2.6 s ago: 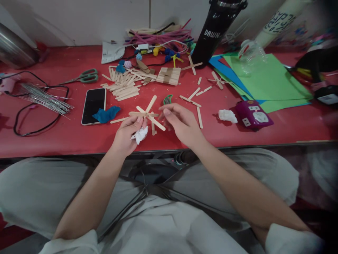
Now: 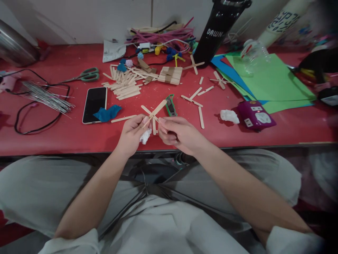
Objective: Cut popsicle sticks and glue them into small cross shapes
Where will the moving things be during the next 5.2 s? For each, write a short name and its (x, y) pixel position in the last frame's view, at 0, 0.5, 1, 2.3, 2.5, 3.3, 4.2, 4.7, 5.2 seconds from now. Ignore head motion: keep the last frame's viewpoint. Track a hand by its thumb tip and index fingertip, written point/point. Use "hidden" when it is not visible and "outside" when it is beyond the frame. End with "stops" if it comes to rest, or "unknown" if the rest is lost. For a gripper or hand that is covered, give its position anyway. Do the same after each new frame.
popsicle stick cross: (152, 115) (153, 115) (153, 121) (149, 117) (149, 119) (149, 117) (152, 88) stops
crumpled white tissue: (145, 136) (145, 137) (143, 141) (136, 136) (136, 136) (135, 127) (110, 107) (114, 120) (140, 123)
left hand: (152, 119)/(150, 130) (151, 119)/(150, 131) (154, 124)/(150, 136) (148, 119)/(144, 128) (150, 120)/(143, 128) (150, 122)/(150, 127) (123, 105)/(121, 109) (125, 119)/(123, 119) (152, 126)/(150, 112)
right hand: (157, 119)/(168, 132) (157, 120)/(169, 133) (157, 127)/(169, 140) (154, 121)/(154, 114) (155, 119)/(154, 118) (155, 120)/(155, 123) (170, 116)/(180, 118) (174, 118)/(186, 117) (173, 116)/(184, 114)

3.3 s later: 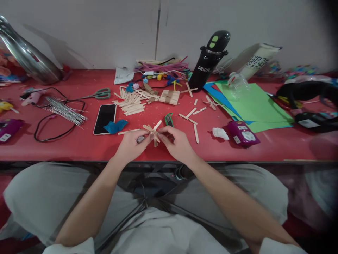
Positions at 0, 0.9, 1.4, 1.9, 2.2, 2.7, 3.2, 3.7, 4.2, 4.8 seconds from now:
popsicle stick cross: (153, 131) (156, 108) stops
green utility knife: (169, 121) (169, 121) (175, 125) (174, 123) (177, 123) (183, 123) (181, 128) (180, 126) (186, 121) (177, 119)
crumpled white tissue: (140, 139) (120, 121) (122, 132) (144, 135) (144, 137) (146, 138) (145, 138) (145, 138) (142, 127) (142, 116)
left hand: (153, 136)/(153, 139) (131, 120)/(128, 123) (131, 131)/(129, 131) (155, 139)/(152, 126) (159, 145)/(154, 128) (160, 147)/(154, 128) (159, 147)/(153, 130) (159, 147)/(153, 130) (155, 125)/(149, 119) (151, 112)/(150, 117)
right hand: (158, 134)/(157, 136) (170, 131)/(179, 133) (173, 133)/(183, 132) (172, 131)/(182, 130) (172, 123)/(180, 128) (167, 123)/(174, 123) (162, 131)/(164, 134) (158, 134)/(162, 136) (164, 127)/(169, 132) (174, 123)/(187, 129)

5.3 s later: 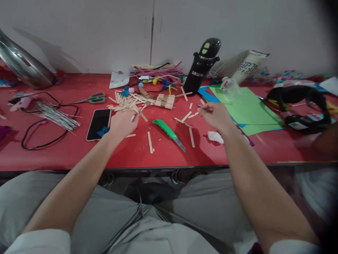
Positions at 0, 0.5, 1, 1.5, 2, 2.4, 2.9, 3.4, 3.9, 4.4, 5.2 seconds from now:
popsicle stick cross: (140, 113) (152, 110) stops
popsicle stick cross: (184, 94) (183, 93) (149, 101) (143, 131) (148, 140) (149, 137) (152, 138) (149, 137) stops
crumpled white tissue: (133, 119) hidden hidden hidden hidden (140, 151) (140, 153) (140, 152) (141, 153) (139, 151) (141, 154)
left hand: (137, 115)/(136, 117) (148, 113)/(146, 114) (150, 126)/(147, 124) (147, 136)/(138, 147) (155, 146)/(146, 155) (147, 137)/(147, 146) (151, 140)/(148, 149) (149, 138)/(144, 145) (151, 140)/(147, 148) (148, 136)/(144, 146) (149, 136)/(143, 149)
right hand: (197, 109)/(198, 113) (185, 95)/(186, 94) (168, 104)/(167, 108) (155, 134)/(156, 137) (150, 144)/(150, 146) (153, 142)/(152, 148) (151, 142)/(152, 146) (151, 140)/(153, 145) (151, 141)/(154, 145) (153, 134)/(155, 138) (152, 137)/(153, 144)

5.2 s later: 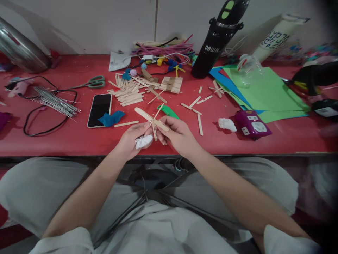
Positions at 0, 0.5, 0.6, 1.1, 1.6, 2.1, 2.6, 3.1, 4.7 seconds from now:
popsicle stick cross: (153, 121) (153, 121) (153, 122) (148, 119) (147, 118) (144, 125) (147, 128) (148, 128) (127, 112)
crumpled white tissue: (144, 142) (144, 142) (144, 141) (138, 139) (136, 136) (140, 138) (142, 139) (140, 140) (123, 127)
notched popsicle stick: hidden hidden hidden hidden hidden (152, 130) (148, 131) (148, 132) (150, 123)
left hand: (153, 122)/(146, 136) (154, 124)/(148, 136) (153, 124)/(148, 136) (144, 121)/(138, 132) (144, 119)/(142, 128) (145, 119)/(144, 130) (149, 123)/(145, 136) (148, 123)/(145, 134) (123, 106)/(129, 114)
right hand: (157, 123)/(158, 131) (157, 126)/(159, 134) (159, 127)/(160, 134) (160, 126)/(162, 134) (161, 127)/(164, 133) (156, 131)/(159, 138) (158, 131)/(169, 143) (156, 126)/(166, 138) (158, 119)/(166, 133)

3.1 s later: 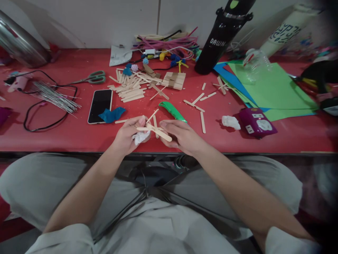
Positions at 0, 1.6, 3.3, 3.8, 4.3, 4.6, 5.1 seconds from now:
popsicle stick cross: (149, 125) (128, 108) hidden (84, 117) stops
crumpled white tissue: (141, 137) (124, 124) hidden hidden hidden hidden hidden
notched popsicle stick: (149, 129) (151, 120) (159, 124) (163, 125) (158, 122) stops
left hand: (150, 119)/(146, 131) (124, 102)/(130, 110) unknown
right hand: (158, 122)/(168, 135) (160, 116)/(168, 130) (169, 114)/(179, 128) (167, 117)/(176, 127) (165, 115)/(172, 125) (164, 117)/(169, 126) (165, 116)/(169, 123)

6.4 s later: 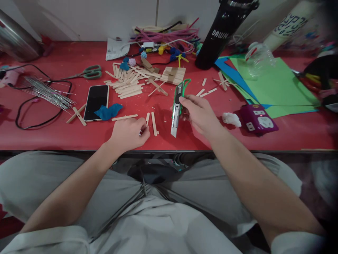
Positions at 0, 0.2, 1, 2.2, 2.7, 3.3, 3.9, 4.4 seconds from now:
green utility knife: (178, 105) (178, 105) (184, 102) (193, 106) (193, 99) (192, 108) (188, 116) (185, 121)
left hand: (145, 128)/(141, 130) (142, 127)/(139, 129) (157, 135)/(151, 110) (161, 138)/(152, 114) (162, 140)/(151, 117) stops
right hand: (178, 98)/(178, 103) (178, 99)/(178, 103) (177, 93)/(180, 100) (157, 117)/(162, 121) (158, 111)/(161, 116) (157, 115)/(162, 117) (155, 116)/(161, 120) (154, 119)/(159, 124)

